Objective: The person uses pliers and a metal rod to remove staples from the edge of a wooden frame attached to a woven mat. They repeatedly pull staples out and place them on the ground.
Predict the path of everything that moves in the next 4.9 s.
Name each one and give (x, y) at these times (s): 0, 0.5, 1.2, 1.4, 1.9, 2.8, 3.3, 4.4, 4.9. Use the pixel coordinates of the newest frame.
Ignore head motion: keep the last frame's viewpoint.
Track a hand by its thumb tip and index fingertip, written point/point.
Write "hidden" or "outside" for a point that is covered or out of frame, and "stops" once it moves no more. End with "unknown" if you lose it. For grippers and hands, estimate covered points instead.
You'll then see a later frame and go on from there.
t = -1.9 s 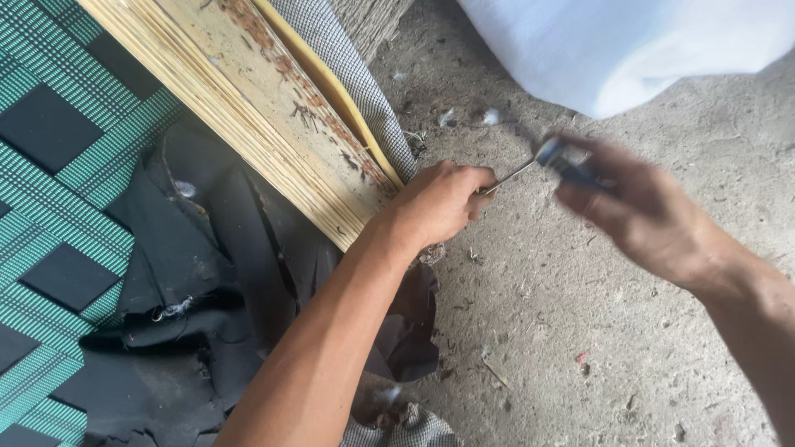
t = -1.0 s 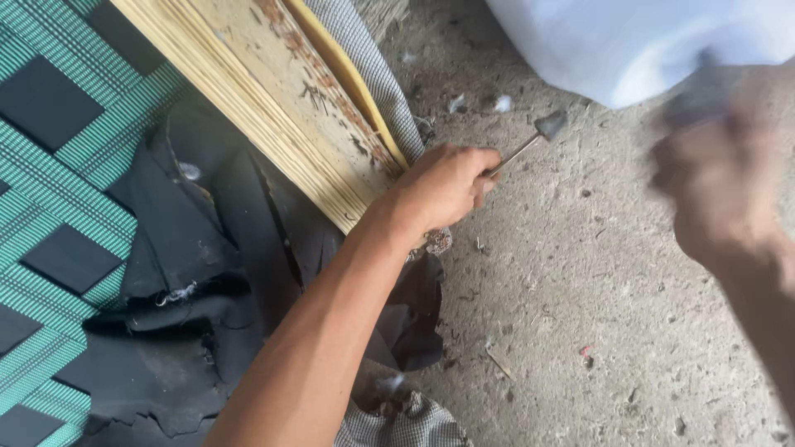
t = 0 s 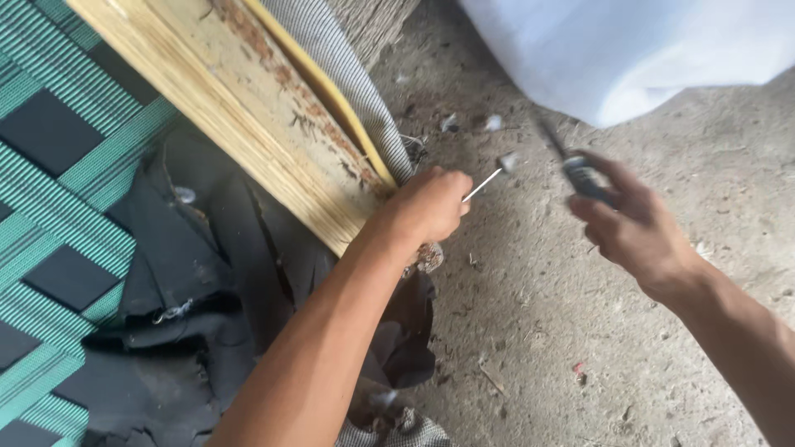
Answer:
needle-nose pliers with blue-gray handles: (580, 174) (624, 198) (670, 116) (580, 175) (582, 148) (701, 129) (670, 114) (626, 181) (617, 203)
metal rod with a whitish knob: (473, 192) (501, 188) (497, 190) (494, 201) (489, 190) (502, 195) (496, 202) (467, 168) (497, 199)
left hand: (468, 210)/(463, 212) (489, 204)/(481, 208) (484, 211)/(479, 217) (486, 206)/(478, 214) (477, 214)/(469, 220) (486, 212)/(483, 216) (481, 220)/(475, 225) (457, 209)/(456, 209) (488, 208)/(480, 218)
right hand: (579, 213)/(579, 167) (629, 237)/(638, 188) (651, 152)/(648, 115) (595, 178)/(578, 139) (614, 145)/(604, 109) (658, 149)/(677, 113) (645, 160)/(633, 129) (617, 222)/(620, 176) (618, 228)/(625, 182)

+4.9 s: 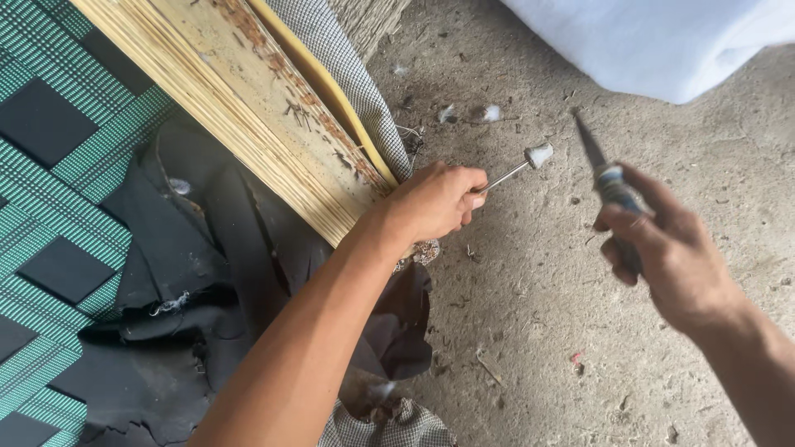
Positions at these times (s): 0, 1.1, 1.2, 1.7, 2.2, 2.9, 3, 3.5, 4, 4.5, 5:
needle-nose pliers with blue-gray handles: (612, 186) (601, 177) (661, 121) (585, 152) (571, 186) (533, 286) (515, 279) (503, 227) (507, 229) (510, 220) (509, 237)
metal rod with a whitish knob: (492, 185) (493, 183) (496, 184) (481, 182) (463, 173) (450, 134) (421, 113) (363, 92) (361, 100) stops
left hand: (482, 194)/(475, 205) (485, 198)/(479, 200) (481, 202)/(477, 205) (474, 203)/(469, 210) (449, 194)/(448, 201) (445, 155)/(440, 161) (419, 130)/(411, 134) (356, 109)/(343, 97) stops
right hand: (613, 211)/(621, 165) (603, 196)/(618, 154) (654, 143)/(662, 119) (625, 138)/(634, 85) (572, 221)/(569, 189) (548, 336)/(527, 311) (537, 321)/(512, 291) (533, 250)/(490, 225) (530, 242)/(525, 242) (539, 224)/(518, 221) (522, 255)/(526, 260)

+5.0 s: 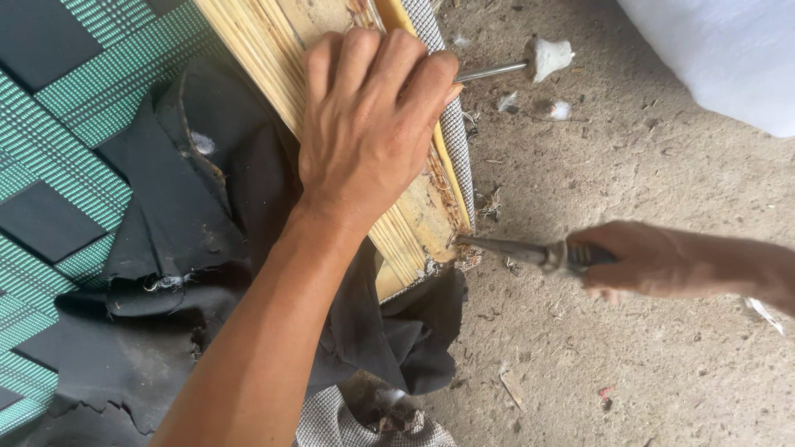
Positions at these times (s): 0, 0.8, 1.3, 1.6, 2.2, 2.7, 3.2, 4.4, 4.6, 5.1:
needle-nose pliers with blue-gray handles: (563, 257) (547, 229) (537, 199) (548, 241) (536, 223) (559, 285) (532, 312) (545, 324) outside (659, 370)
metal rod with a whitish knob: (465, 78) (458, 85) (463, 84) (458, 90) (463, 84) (461, 82) (455, 91) (464, 80) (462, 73) (524, 177)
left hand: (450, 89)/(440, 72) (445, 90)/(435, 75) (454, 89)/(431, 82) (446, 90)/(428, 79) (447, 91)/(435, 81) (444, 90)/(433, 82) (449, 90)/(430, 79) (443, 96)/(428, 81) (449, 98)/(436, 82) (538, 195)/(535, 192)
right hand: (576, 282)/(576, 285) (550, 246)/(567, 244) (543, 198)/(537, 184) (555, 265)/(550, 257) (527, 220)/(537, 218) (562, 322)/(582, 326) (528, 319)/(534, 326) (548, 354)/(559, 363) outside/(589, 442) (652, 401)/(628, 367)

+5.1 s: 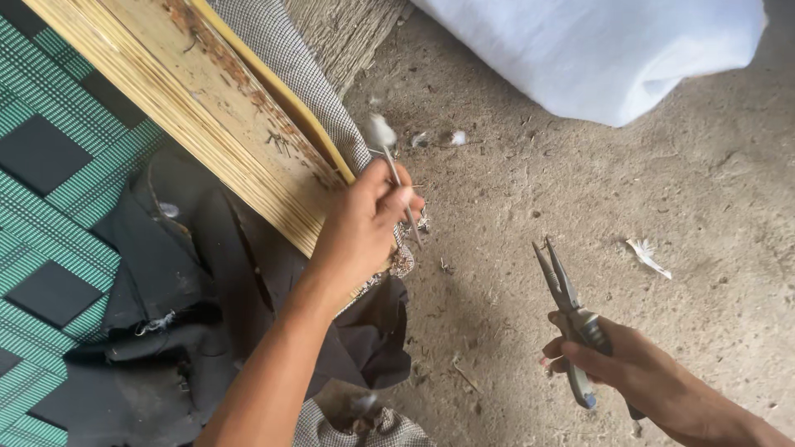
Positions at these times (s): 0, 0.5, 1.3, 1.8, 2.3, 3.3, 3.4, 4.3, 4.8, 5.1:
needle-nose pliers with blue-gray handles: (579, 323) (565, 289) (654, 158) (586, 159) (607, 173) (530, 175) (604, 107) (522, 275) (476, 245) (469, 234)
metal rod with a whitish knob: (397, 180) (445, 192) (473, 201) (471, 195) (458, 182) (446, 197) (444, 194) (485, 408) (457, 394) (468, 400)
left hand: (409, 191)/(410, 189) (447, 208)/(441, 204) (466, 219)/(469, 211) (462, 216)/(465, 211) (443, 205)/(445, 206) (441, 221)/(440, 220) (436, 221)/(437, 215) (477, 420)/(470, 413) (453, 405)/(447, 394) (464, 411)/(461, 402)
right hand: (572, 347)/(562, 330) (564, 307)/(557, 318) (622, 190)/(679, 106) (567, 191)/(576, 133) (598, 215)/(614, 154) (542, 210)/(534, 151) (558, 174)/(571, 110) (534, 308)/(520, 293) (501, 265)/(492, 260) (473, 240)/(471, 232)

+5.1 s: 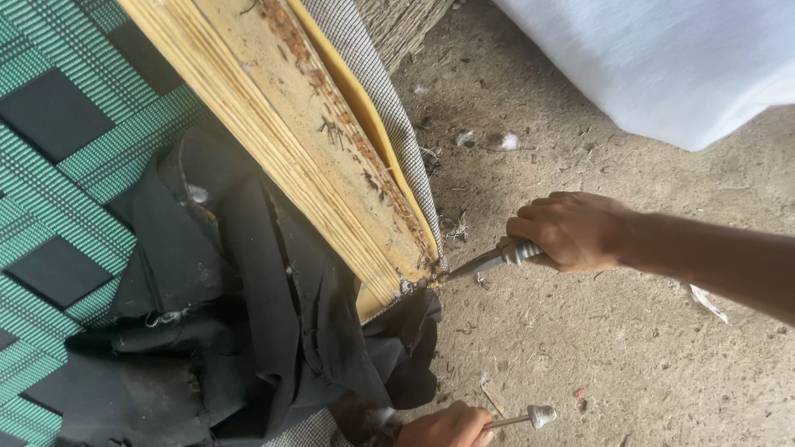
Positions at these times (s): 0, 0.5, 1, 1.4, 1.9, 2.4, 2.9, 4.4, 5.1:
needle-nose pliers with blue-gray handles: (515, 251) (531, 269) (514, 255) (540, 300) (516, 243) (492, 222) (534, 297) (665, 337) (518, 303)
metal rod with a whitish knob: (493, 425) (491, 410) (500, 420) (499, 425) (498, 424) (497, 414) (481, 385) (384, 79) (395, 282)
left hand: (488, 436)/(485, 426) (485, 417)/(479, 412) (494, 430)/(487, 421) (496, 430)/(488, 423) (494, 434)/(487, 423) (491, 424)/(483, 420) (476, 398)/(469, 387) (366, 87)/(368, 79) (390, 283)/(377, 284)
right hand: (520, 258)/(518, 248) (542, 277)/(513, 263) (517, 252)/(521, 247) (553, 330)/(554, 325) (529, 268)/(540, 262) (494, 198)/(492, 199) (540, 334)/(530, 330) (671, 375)/(656, 343) (531, 340)/(528, 333)

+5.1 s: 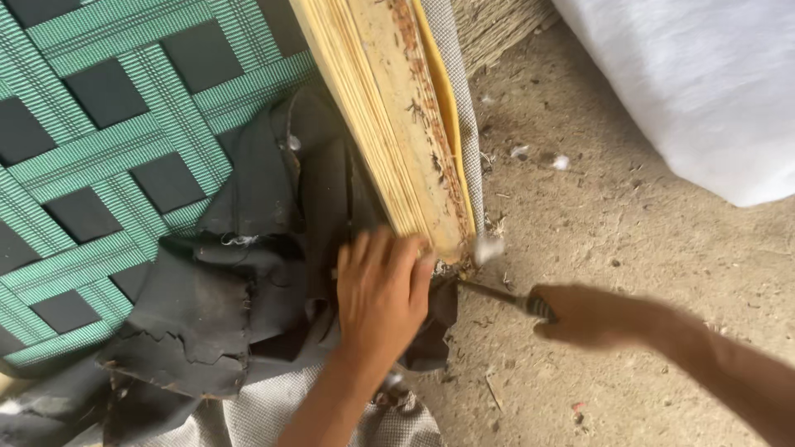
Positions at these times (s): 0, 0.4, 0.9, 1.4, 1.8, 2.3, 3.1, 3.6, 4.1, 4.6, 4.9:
needle-nose pliers with blue-gray handles: (534, 307) (491, 409) (573, 313) (549, 320) (586, 366) (610, 314) (533, 166) (594, 83) (572, 206) (641, 164) (783, 117)
metal rod with a whitish knob: (437, 255) (428, 352) (442, 343) (410, 244) (480, 216) (486, 213) (481, 204) (491, 204) (476, 201) (521, 211) (543, 201)
left hand: (433, 254)/(421, 253) (431, 348)/(418, 325) (443, 349)/(426, 346) (411, 260)/(421, 264) (489, 225)/(486, 214) (492, 225)/(489, 222) (486, 213)/(486, 213) (489, 227)/(489, 224) (482, 214)/(481, 212) (513, 223)/(510, 224) (528, 214)/(521, 225)
right hand: (540, 341)/(538, 335) (491, 411)/(491, 398) (575, 345)/(569, 336) (541, 344)/(549, 347) (572, 379)/(577, 389) (588, 335)/(586, 321) (584, 170)/(541, 111) (570, 149)/(563, 92) (559, 244)/(574, 179) (625, 214)/(654, 143) (736, 164)/(778, 97)

